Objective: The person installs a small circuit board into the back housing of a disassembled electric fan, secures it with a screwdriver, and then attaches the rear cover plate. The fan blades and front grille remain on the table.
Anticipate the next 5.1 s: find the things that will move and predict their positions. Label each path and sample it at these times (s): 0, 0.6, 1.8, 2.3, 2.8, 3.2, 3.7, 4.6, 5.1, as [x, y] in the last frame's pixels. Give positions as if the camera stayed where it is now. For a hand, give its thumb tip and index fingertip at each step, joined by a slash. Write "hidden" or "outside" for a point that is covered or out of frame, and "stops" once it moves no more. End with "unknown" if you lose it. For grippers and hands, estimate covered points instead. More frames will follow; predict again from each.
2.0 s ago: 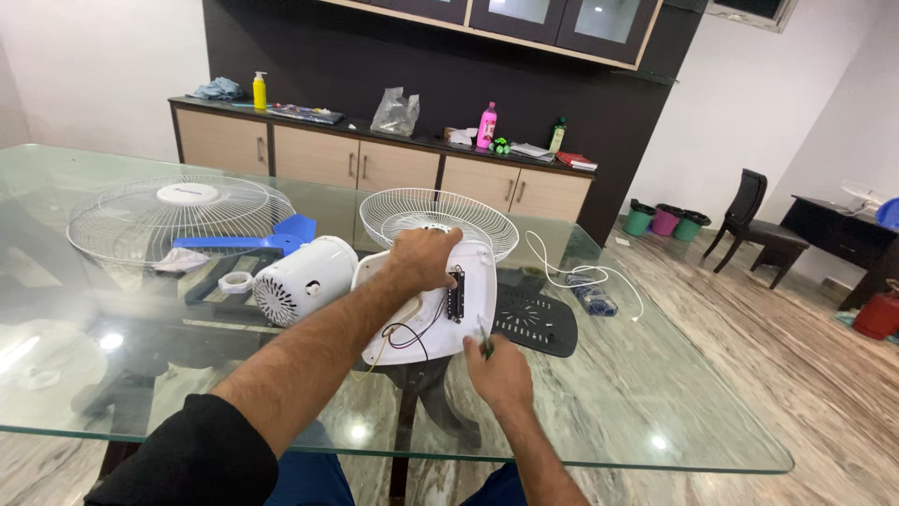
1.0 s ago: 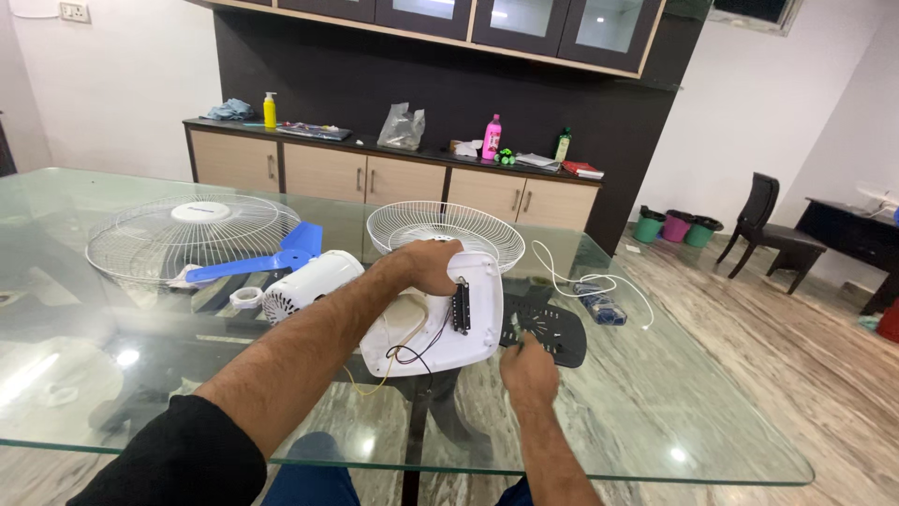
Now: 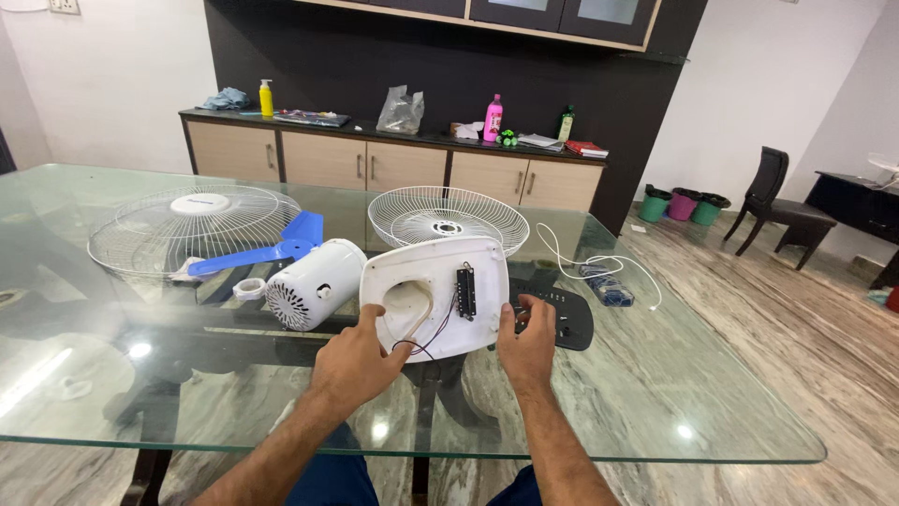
white fan base with motor housing: [434, 298] [429, 298] [433, 285] [424, 288] [424, 279] [421, 281] [425, 276] [419, 282] [417, 285]
left hand: [409, 350]/[378, 310] [415, 358]/[432, 377] [446, 318]/[443, 312] [418, 351]/[406, 353] [442, 322]/[434, 299] [436, 281]/[434, 272] [436, 271]/[431, 268] [429, 284]/[429, 279] [403, 299]/[405, 299]
right hand: [507, 309]/[522, 300] [500, 307]/[504, 306] [437, 347]/[436, 339] [464, 334]/[467, 332] [462, 303]/[461, 294] [453, 270]/[458, 262] [456, 256]/[455, 254] [461, 259]/[459, 256] [454, 263]/[453, 258]

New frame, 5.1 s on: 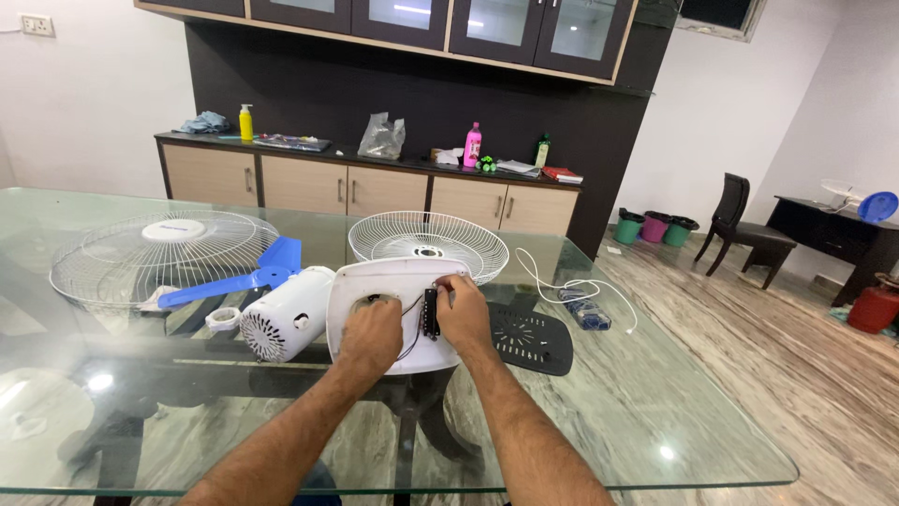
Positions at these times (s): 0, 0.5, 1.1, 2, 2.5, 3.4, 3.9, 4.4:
left hand: [389, 326]/[391, 325] [400, 326]/[405, 320] [405, 325]/[409, 312] [360, 321]/[322, 279] [389, 371]/[366, 302] [386, 376]/[370, 304] [383, 373]/[367, 299] [382, 370]/[364, 303]
right hand: [442, 289]/[440, 283] [453, 313]/[453, 305] [437, 333]/[436, 321] [486, 332]/[497, 320] [458, 348]/[477, 317] [478, 336]/[494, 325] [529, 358]/[529, 344] [532, 363]/[531, 361]

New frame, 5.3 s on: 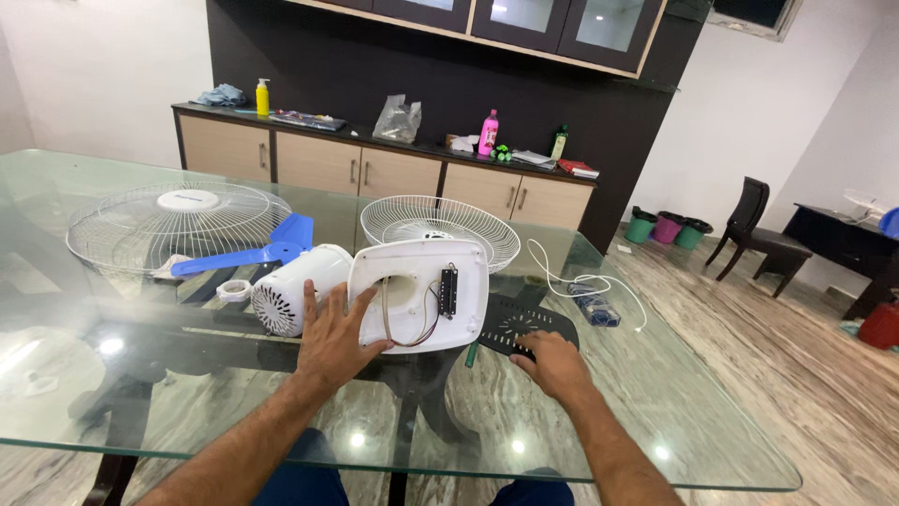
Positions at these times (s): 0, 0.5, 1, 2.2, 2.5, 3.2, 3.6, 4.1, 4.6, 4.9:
white fan base with motor housing: [419, 295] [416, 295] [417, 295] [417, 297] [417, 300] [442, 268] [361, 264] [417, 245] [422, 299] [423, 297]
black vented cover plate: [528, 329] [536, 316] [527, 268] [559, 250] [540, 247] [433, 311] [438, 307] [431, 297] stops
left hand: [388, 344]/[372, 281] [388, 344]/[369, 282] [390, 345]/[371, 281] [391, 348]/[379, 284] [393, 342]/[363, 275] [368, 247]/[385, 263] [368, 303]/[374, 285] [373, 295]/[362, 255] stops
right hand: [511, 358]/[515, 337] [527, 335]/[530, 329] [554, 262]/[558, 267] [610, 266]/[607, 273] [595, 263]/[594, 270] [462, 365]/[462, 349] [493, 330]/[524, 305] [480, 315]/[496, 309] [478, 313]/[495, 302] [478, 314]/[493, 302]

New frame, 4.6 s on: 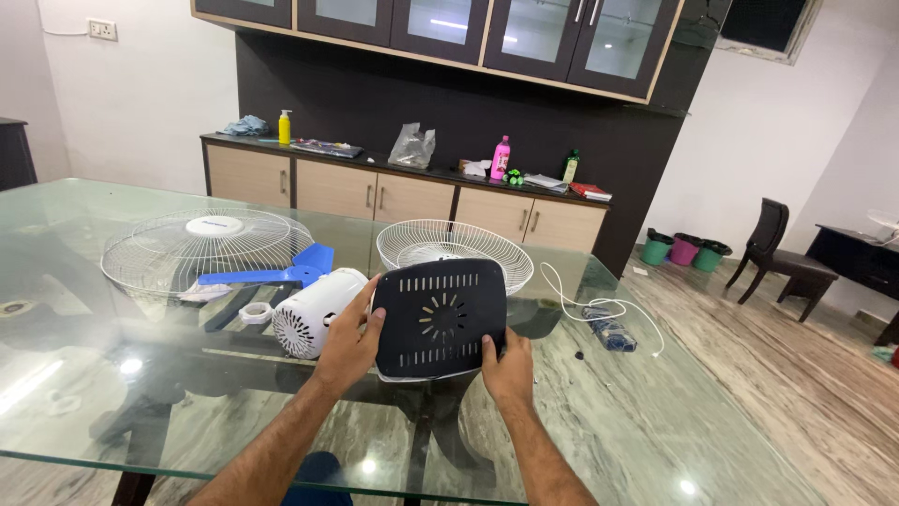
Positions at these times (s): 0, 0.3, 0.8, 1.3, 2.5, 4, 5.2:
white fan base with motor housing: [433, 320] [434, 319] [433, 324] [433, 319] [385, 326] [372, 335] [426, 318]
left hand: [382, 312]/[376, 275] [384, 318]/[375, 276] [383, 329]/[377, 287] [382, 328]/[373, 286] [380, 383]/[367, 295] [372, 340]/[367, 312] [374, 332]/[353, 286]
right hand: [488, 334]/[505, 324] [488, 336]/[503, 324] [491, 338]/[507, 330] [490, 340]/[505, 334] [524, 330]/[519, 330] [506, 332]/[514, 328] [486, 340]/[501, 325]

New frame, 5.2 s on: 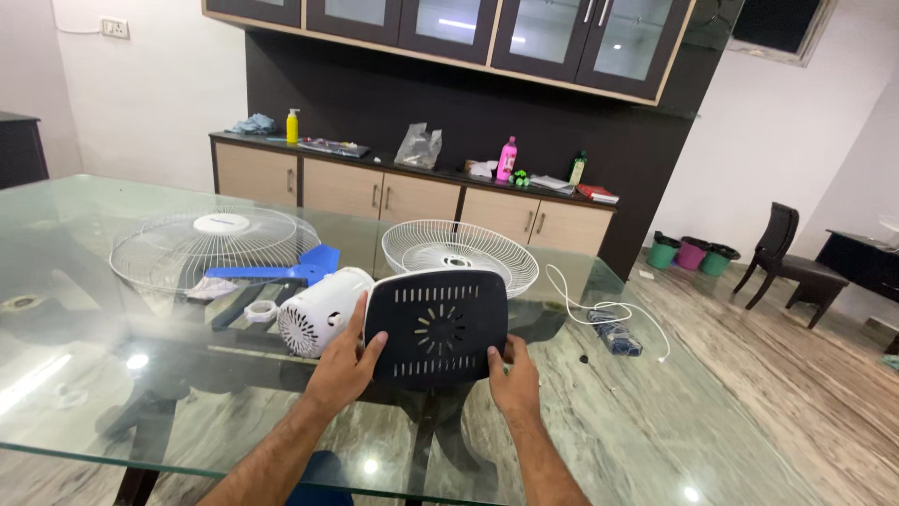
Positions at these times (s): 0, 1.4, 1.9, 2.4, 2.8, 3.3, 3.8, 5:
small black rubber foot: [583, 358] [583, 358] [567, 341] [552, 325] [540, 313] [398, 346] [405, 341] [457, 303]
left hand: [381, 335]/[361, 289] [398, 333]/[378, 316] [396, 329]/[372, 317] [394, 330]/[370, 316] [388, 327]/[378, 318] [384, 324]/[385, 314] [386, 324]/[387, 310] [389, 322]/[374, 283]
right hand: [493, 345]/[508, 331] [495, 346]/[495, 336] [580, 359]/[578, 343] [581, 374]/[581, 367] [539, 315]/[545, 311] [394, 351]/[401, 338] [403, 347]/[411, 332] [456, 304]/[464, 297]

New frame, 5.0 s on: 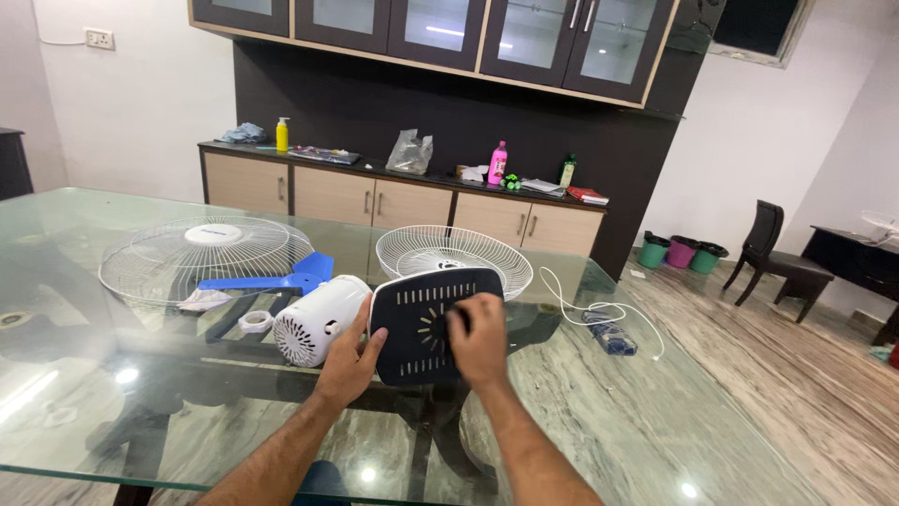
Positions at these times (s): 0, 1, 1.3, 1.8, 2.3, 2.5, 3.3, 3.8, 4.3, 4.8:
white fan base with motor housing: [434, 322] [434, 321] [435, 319] [446, 314] [448, 319] [444, 324] [444, 319] [442, 324] [430, 353] [433, 358]
black vented cover plate: [438, 326] [439, 326] [440, 324] [450, 318] [452, 320] [448, 325] [448, 320] [446, 325] [434, 356] [437, 360]
small black rubber foot: [452, 311] [502, 283] [503, 283] [462, 312] [405, 372] [405, 376] [407, 369] [406, 375] [395, 412] [393, 421]
left hand: [384, 331]/[368, 292] [385, 335]/[368, 295] [385, 335]/[366, 293] [401, 344]/[375, 289] [397, 350]/[380, 297] [389, 352]/[380, 300] [400, 334]/[383, 305] [395, 334]/[384, 310] [374, 371]/[368, 343] [377, 375]/[374, 350]
right hand: [451, 311]/[460, 304] [493, 282]/[506, 282] [495, 280]/[506, 277] [461, 310]/[471, 307] [404, 374]/[410, 366] [401, 376]/[410, 367] [403, 369]/[412, 360] [401, 375]/[412, 365] [391, 416]/[397, 398] [389, 429]/[400, 415]

